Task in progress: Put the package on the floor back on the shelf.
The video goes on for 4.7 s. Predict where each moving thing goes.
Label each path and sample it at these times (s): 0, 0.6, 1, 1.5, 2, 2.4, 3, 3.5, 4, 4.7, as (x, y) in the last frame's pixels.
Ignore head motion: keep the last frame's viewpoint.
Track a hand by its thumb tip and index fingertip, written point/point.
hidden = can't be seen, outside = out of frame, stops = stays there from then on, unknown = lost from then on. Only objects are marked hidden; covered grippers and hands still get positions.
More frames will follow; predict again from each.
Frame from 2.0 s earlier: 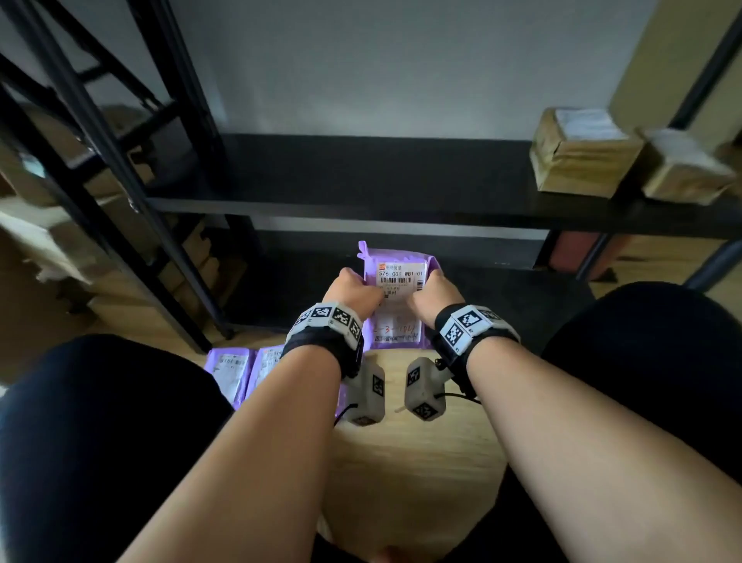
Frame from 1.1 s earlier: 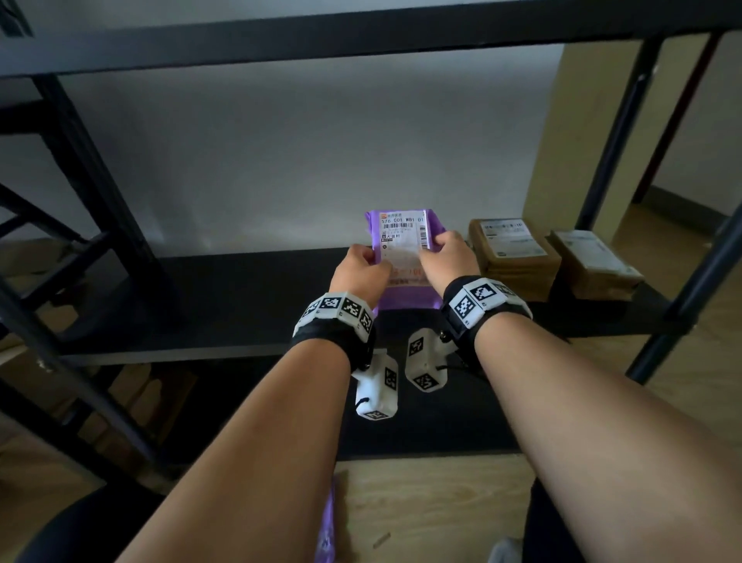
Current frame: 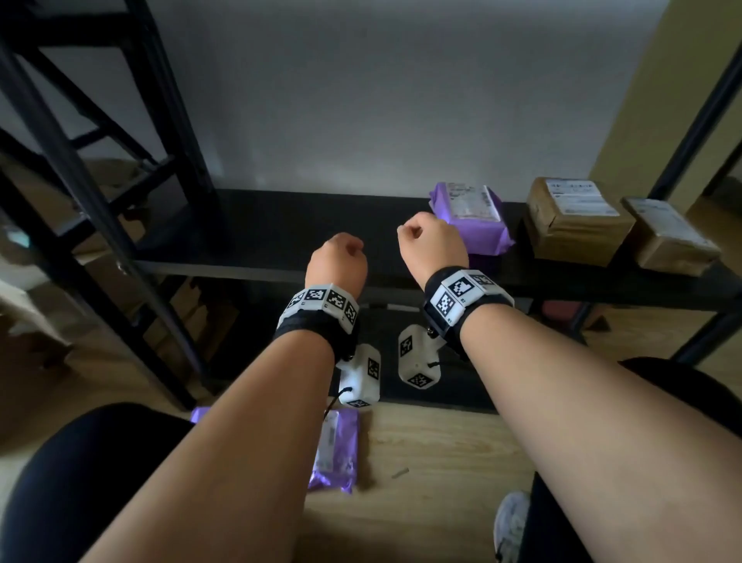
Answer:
wide purple mailer with yellow-marked label: (335, 450) (335, 450) (335, 450) (335, 450) (336, 443) (330, 429) (309, 335) (349, 231) (370, 216) (375, 216)
left hand: (353, 249)/(363, 240) (307, 410)/(314, 403) (306, 448)/(306, 441) (314, 448)/(297, 450) (329, 444)/(318, 455) (315, 436)/(303, 437) (266, 360)/(258, 321) (302, 254)/(294, 241) (336, 222)/(340, 218) (257, 288)/(260, 271)
right hand: (405, 224)/(403, 235) (359, 387)/(361, 392) (355, 430)/(356, 428) (350, 457)/(352, 466) (359, 446)/(361, 447) (352, 438)/(358, 433) (344, 334)/(349, 331) (399, 238)/(406, 223) (401, 223)/(392, 221) (363, 268)/(360, 260)

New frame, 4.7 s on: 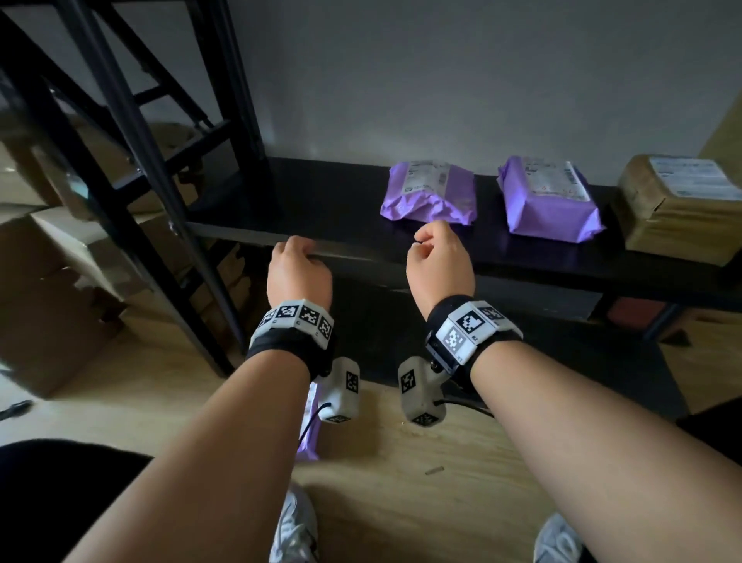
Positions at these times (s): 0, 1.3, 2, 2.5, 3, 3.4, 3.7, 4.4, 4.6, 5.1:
small purple mailer with orange-marked label: (310, 424) (302, 415) (309, 386) (267, 327) (279, 206) (341, 158) (346, 163) (345, 175) stops
left hand: (305, 258)/(308, 240) (278, 418)/(278, 420) (289, 399)/(286, 384) (237, 345)/(252, 341) (241, 233)/(256, 209) (292, 190)/(278, 165) (303, 196)/(305, 177) (233, 252)/(233, 235) (225, 302)/(228, 295) (212, 413)/(204, 398)
right hand: (422, 245)/(418, 236) (320, 421)/(320, 421) (332, 388)/(328, 391) (288, 332)/(293, 327) (306, 204)/(309, 203) (362, 151)/(364, 152) (362, 163)/(367, 166) (312, 195)/(305, 194) (286, 257)/(278, 265) (274, 392)/(270, 390)

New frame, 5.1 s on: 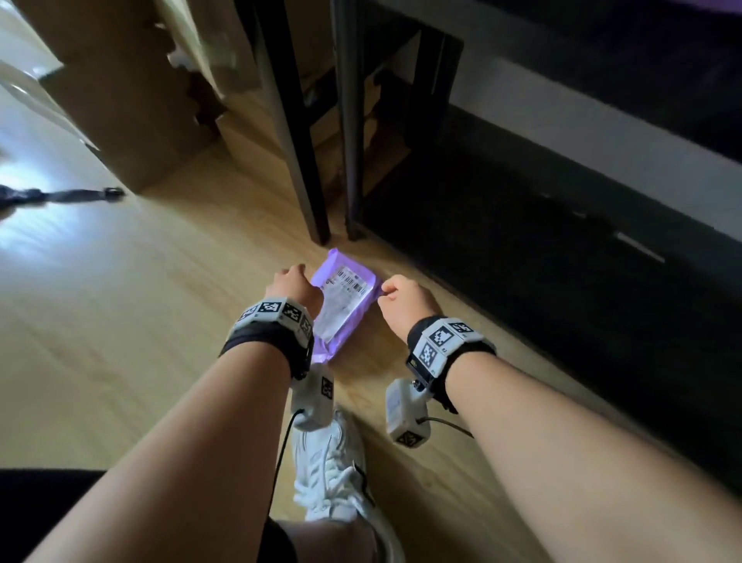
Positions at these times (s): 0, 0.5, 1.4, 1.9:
narrow purple mailer with white label: (340, 303) (342, 296) (388, 297) hidden
left hand: (308, 289)/(300, 265) (319, 306)/(316, 309) (354, 294)/(351, 286) (380, 62)/(389, 42)
right hand: (389, 297)/(381, 290) (360, 328)/(360, 334) (424, 273)/(426, 264) (532, 29)/outside

